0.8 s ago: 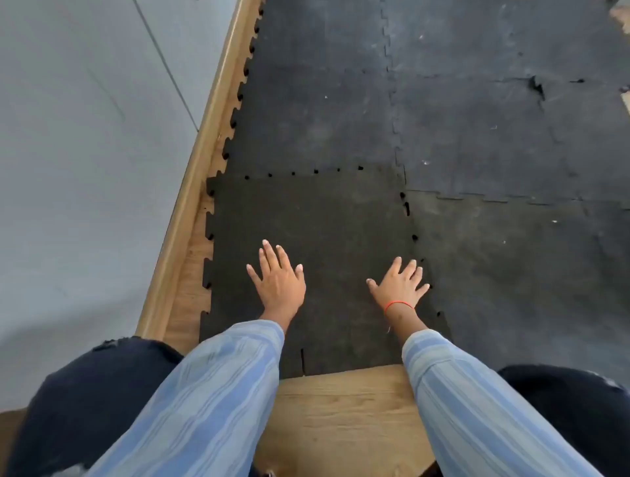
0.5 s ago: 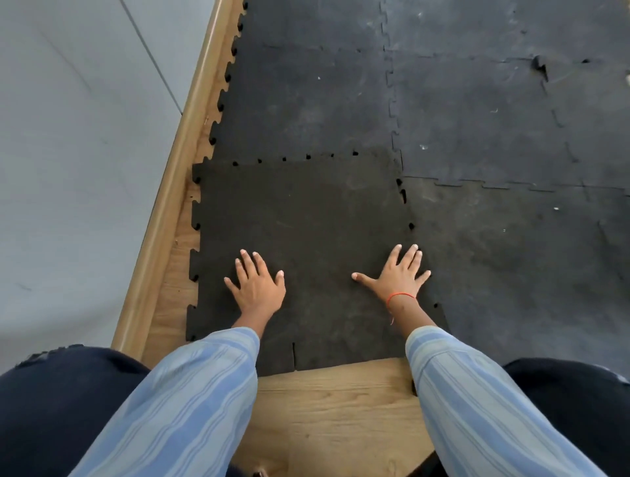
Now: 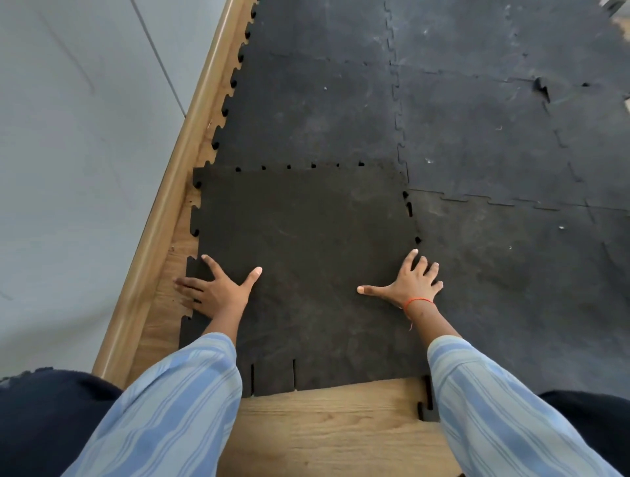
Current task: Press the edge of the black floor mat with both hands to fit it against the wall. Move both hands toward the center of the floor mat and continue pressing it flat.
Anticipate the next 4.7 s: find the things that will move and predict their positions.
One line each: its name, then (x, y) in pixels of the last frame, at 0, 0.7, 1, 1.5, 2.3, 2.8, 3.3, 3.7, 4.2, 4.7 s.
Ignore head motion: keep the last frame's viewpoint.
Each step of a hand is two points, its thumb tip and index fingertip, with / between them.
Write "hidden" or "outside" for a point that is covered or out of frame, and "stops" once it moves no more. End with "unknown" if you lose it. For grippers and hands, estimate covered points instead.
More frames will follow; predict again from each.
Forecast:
black interlocking floor mat tile: (304, 272) (302, 284) (299, 289) (295, 289) (294, 284) (298, 281) stops
left hand: (260, 268)/(204, 256) (255, 272)/(199, 253) (248, 278)/(193, 259) (244, 280)/(188, 261) (287, 278)/(242, 263) (322, 283)/(284, 258) (325, 281)/(285, 257) (327, 281)/(285, 258) (326, 281)/(285, 259) (324, 236)/(310, 210)
right hand: (356, 289)/(416, 252) (355, 311)/(420, 286) (358, 313)/(417, 292) (357, 299)/(403, 289) (364, 311)/(420, 303) (387, 335)/(426, 325) (384, 316)/(420, 301) (383, 297)/(419, 283) (379, 258)/(415, 243) (375, 233)/(398, 215)

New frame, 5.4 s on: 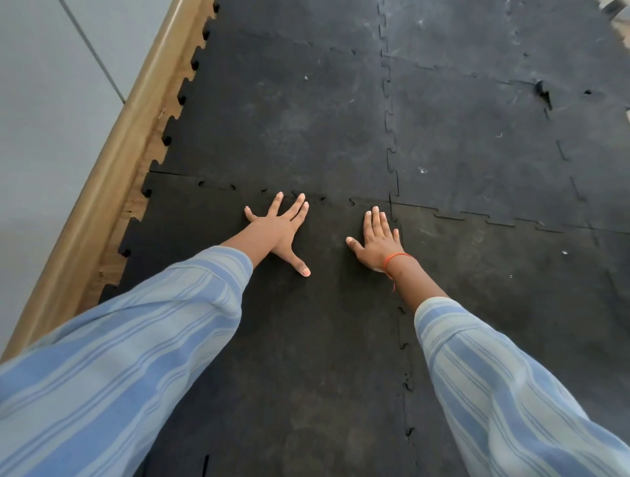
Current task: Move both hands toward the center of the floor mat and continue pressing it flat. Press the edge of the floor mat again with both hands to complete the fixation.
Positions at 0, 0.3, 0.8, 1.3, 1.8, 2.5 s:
left hand: (309, 276)/(305, 204) (311, 274)/(305, 202) (299, 267)/(278, 201) (259, 246)/(222, 187) (259, 244)/(225, 184) (296, 236)/(268, 191)
right hand: (348, 238)/(368, 213) (347, 236)/(368, 210) (319, 227)/(353, 200) (294, 222)/(304, 197) (287, 224)/(306, 195) (335, 233)/(371, 207)

